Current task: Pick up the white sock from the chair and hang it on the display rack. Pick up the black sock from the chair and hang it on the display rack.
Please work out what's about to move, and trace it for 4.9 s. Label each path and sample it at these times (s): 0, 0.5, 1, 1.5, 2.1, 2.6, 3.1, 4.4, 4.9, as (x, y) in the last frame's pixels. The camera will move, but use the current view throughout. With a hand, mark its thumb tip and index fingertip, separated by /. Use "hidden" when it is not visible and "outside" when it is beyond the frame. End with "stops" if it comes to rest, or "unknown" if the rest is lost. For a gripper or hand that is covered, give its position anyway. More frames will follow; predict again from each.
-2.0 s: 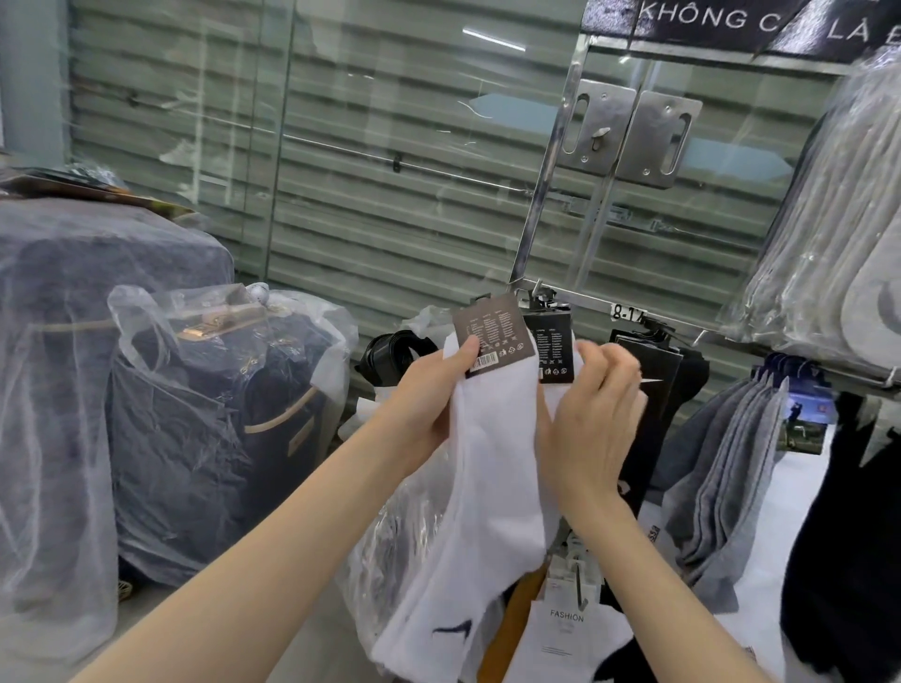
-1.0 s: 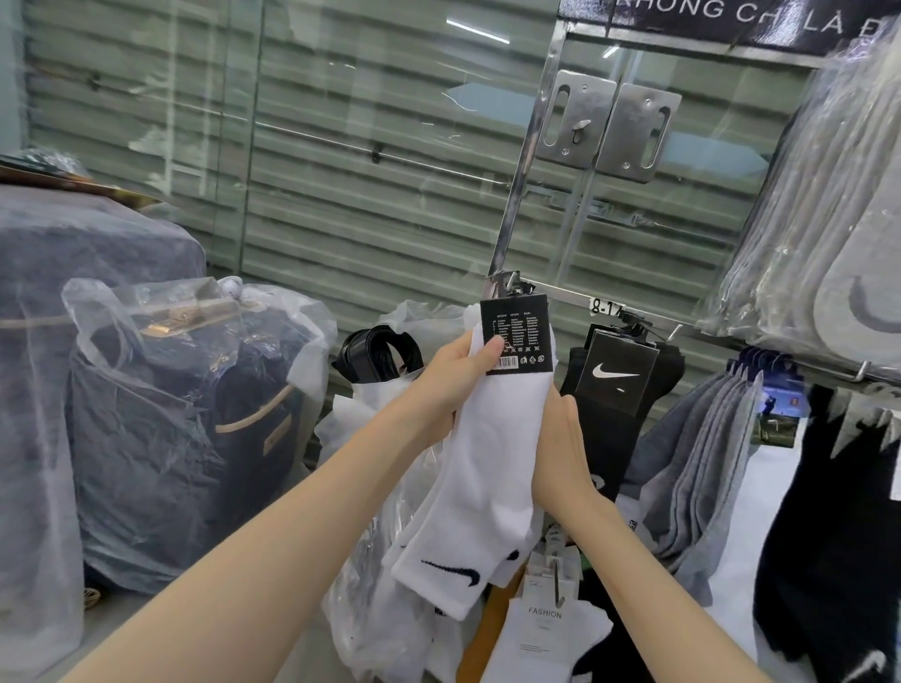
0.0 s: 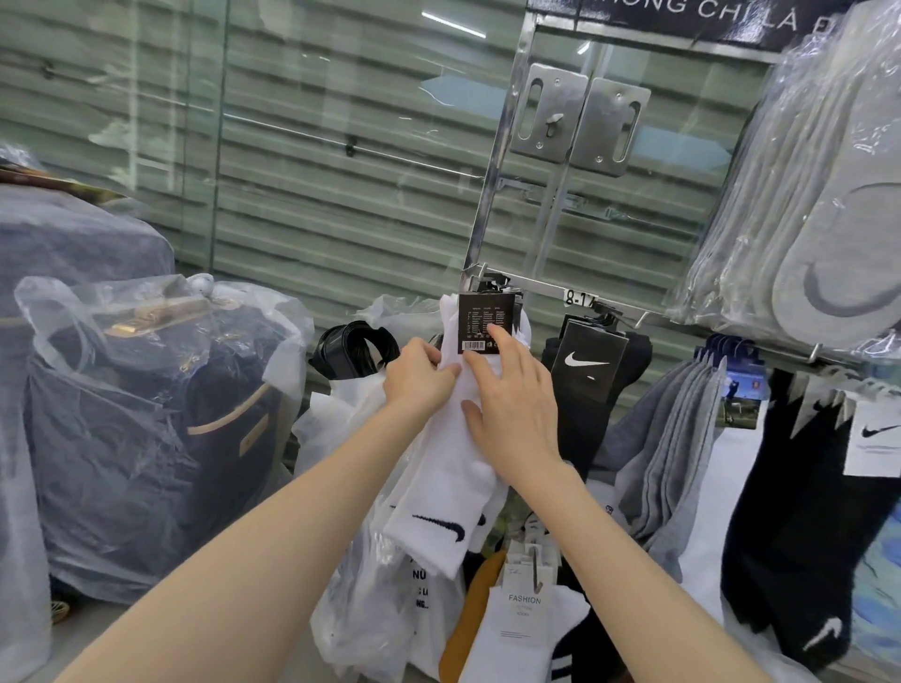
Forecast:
white Nike socks: (453, 437) (454, 440) (471, 422) stops
left hand: (457, 361)/(440, 358) (462, 381)/(445, 373) (447, 378)/(420, 377) outside unknown
right hand: (471, 395)/(468, 348) (482, 380)/(483, 354) (567, 353)/(547, 327) outside unknown

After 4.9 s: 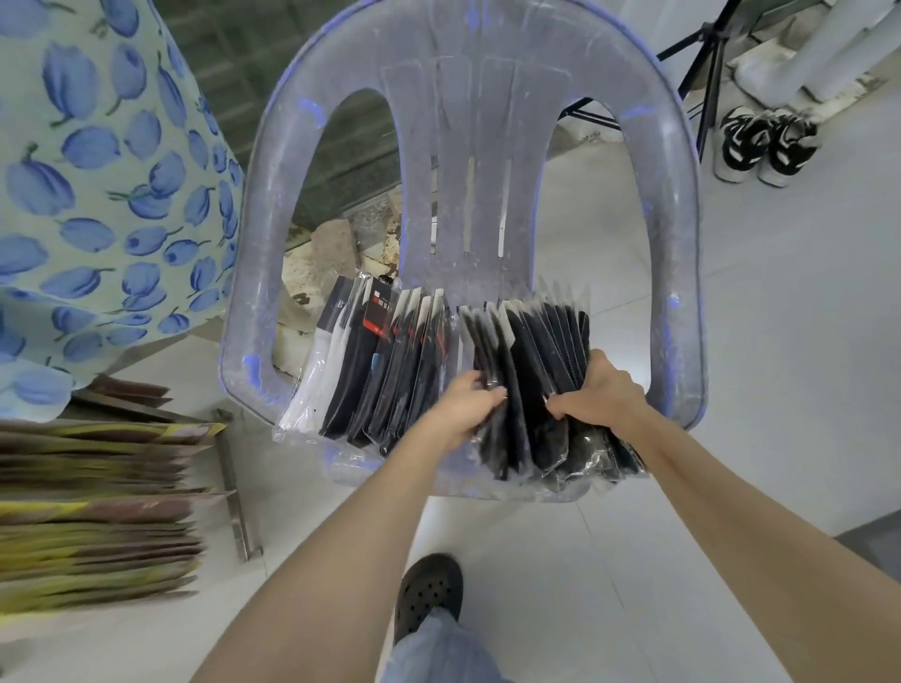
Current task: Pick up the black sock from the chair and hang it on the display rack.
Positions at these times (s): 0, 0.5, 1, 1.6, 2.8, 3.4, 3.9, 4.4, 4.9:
bundle of black OWEN sock packs: (538, 387) (512, 395) (510, 401) (562, 376) hidden hidden hidden hidden hidden
left hand: (504, 389)/(490, 376) (543, 334)/(489, 358) (521, 390)/(452, 380) (608, 350)/(440, 266) unknown
right hand: (554, 413)/(581, 380) (505, 414)/(543, 341) (543, 390)/(538, 397) (608, 281)/(604, 241) unknown

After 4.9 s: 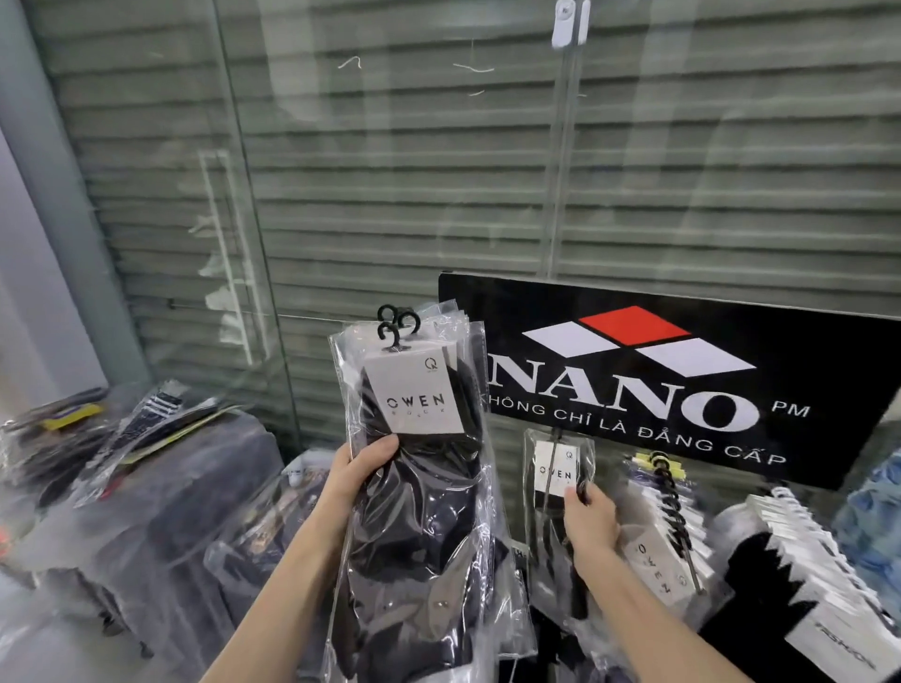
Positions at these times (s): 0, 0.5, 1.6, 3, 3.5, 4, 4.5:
bundle of black OWEN sock packs: (422, 507) (427, 521) (393, 528) (386, 505) (429, 513) (388, 547) (412, 509)
black OWEN sock pack: (559, 528) (540, 518) hidden hidden hidden hidden hidden
black OWEN sock pack: hidden hidden (499, 550) (555, 544) (528, 538) stops
black OWEN sock pack: hidden hidden hidden (401, 499) (455, 511) (474, 556) outside
left hand: (389, 443)/(403, 463) (411, 459)/(428, 436) (379, 459)/(406, 461) (350, 442)/(380, 449) (402, 446)/(415, 455) (405, 483)/(417, 487) (387, 457)/(390, 457)
right hand: (571, 490)/(572, 485) (557, 406)/(571, 401) (515, 453)/(526, 422) (576, 505)/(590, 484) (481, 417)/(500, 413) (476, 480)/(488, 454) (565, 645)/(564, 578)

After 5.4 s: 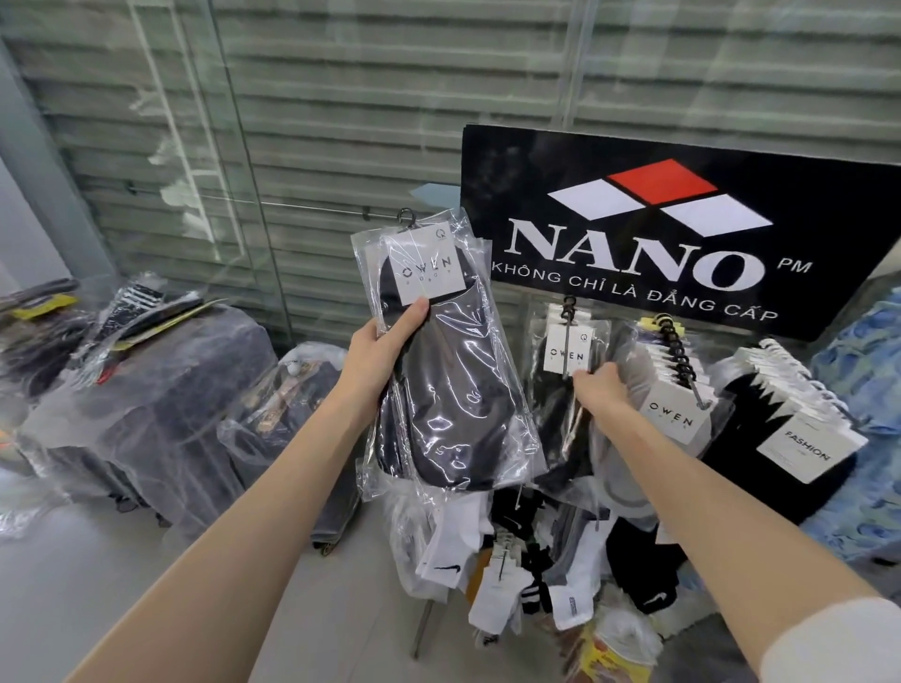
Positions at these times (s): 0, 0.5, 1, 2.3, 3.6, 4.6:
bundle of black OWEN sock packs: (443, 359) (450, 355) (419, 385) (415, 345) (414, 367) (421, 338)
black OWEN sock pack: (566, 401) (554, 335) hidden hidden hidden hidden
black OWEN sock pack: hidden hidden (477, 357) (565, 415) hidden hidden
black OWEN sock pack: hidden hidden hidden hidden (478, 351) (563, 430)
left hand: (429, 303)/(425, 320) (427, 300)/(428, 313) (429, 327)/(432, 332) (400, 290)/(392, 294) (416, 303)/(426, 314) (399, 279)/(397, 286)
right hand: (580, 374)/(610, 365) (528, 363)/(516, 378) (480, 309)/(499, 302) (591, 390)/(596, 388) (478, 301)/(491, 290) (580, 422)/(593, 416)

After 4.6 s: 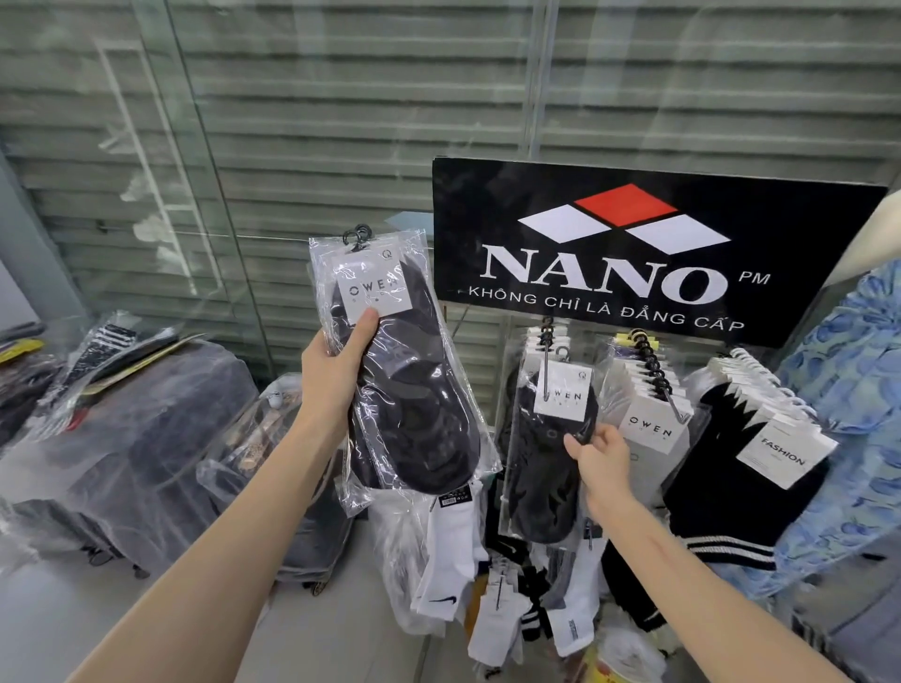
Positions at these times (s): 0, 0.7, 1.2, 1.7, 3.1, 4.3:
bundle of black OWEN sock packs: (401, 369) (422, 373) (448, 385) (384, 370) (428, 361) (405, 362)
black OWEN sock pack: (549, 451) (544, 426) hidden hidden hidden hidden
black OWEN sock pack: hidden hidden (462, 382) (498, 411) (533, 419) (539, 386)
left hand: (375, 311)/(374, 318) (397, 313)/(391, 319) (439, 323)/(435, 327) (372, 317)/(375, 326) (415, 305)/(412, 315) (379, 287)/(381, 324)
right hand: (565, 441)/(576, 434) (558, 426)/(575, 420) (449, 346)/(494, 304) (506, 381)/(515, 363) (566, 412)/(577, 401) (525, 475)/(515, 443)

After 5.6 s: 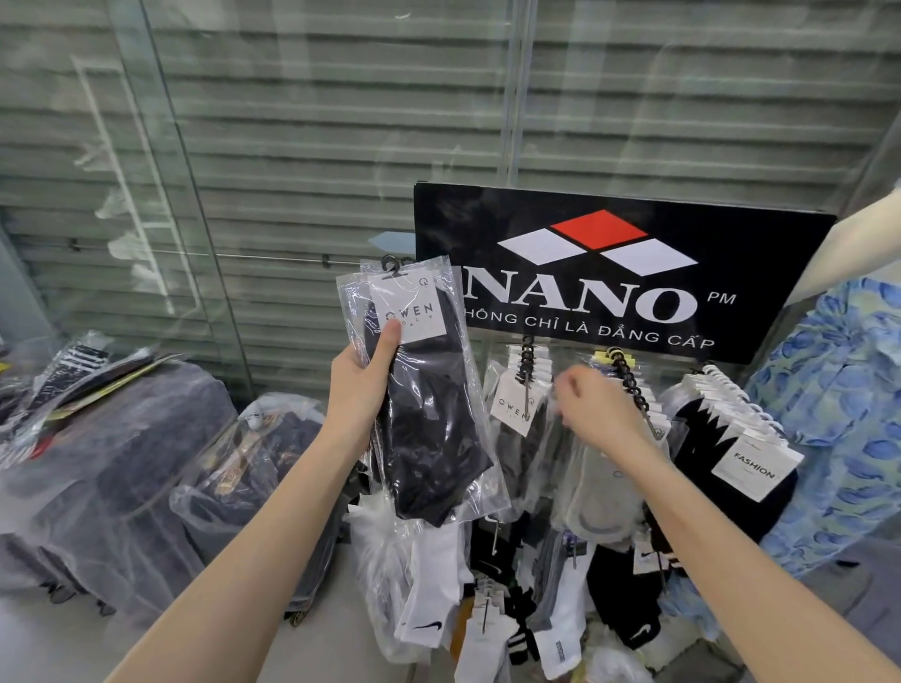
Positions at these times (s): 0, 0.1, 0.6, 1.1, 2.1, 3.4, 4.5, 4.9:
bundle of black OWEN sock packs: (425, 394) (437, 394) (414, 405) (389, 374) (413, 388) (383, 367) (415, 392) (459, 395)
black OWEN sock pack: hidden hidden (482, 392) (522, 524) (519, 449) (519, 415) hidden hidden
black OWEN sock pack: hidden hidden hidden hidden hidden (509, 526) (525, 463) (531, 461)
left hand: (397, 317)/(406, 349) (412, 316)/(420, 345) (410, 326)/(417, 355) (357, 304)/(366, 322) (380, 316)/(387, 337) (357, 314)/(361, 330) (395, 341)/(397, 368) (441, 339)/(445, 352)
right hand: (555, 376)/(555, 399) (521, 329)/(529, 336) (494, 358)/(503, 344) (532, 506)/(524, 469) (546, 462)/(560, 445) (520, 517)/(514, 485) (553, 444)/(563, 439) (455, 353)/(505, 319)

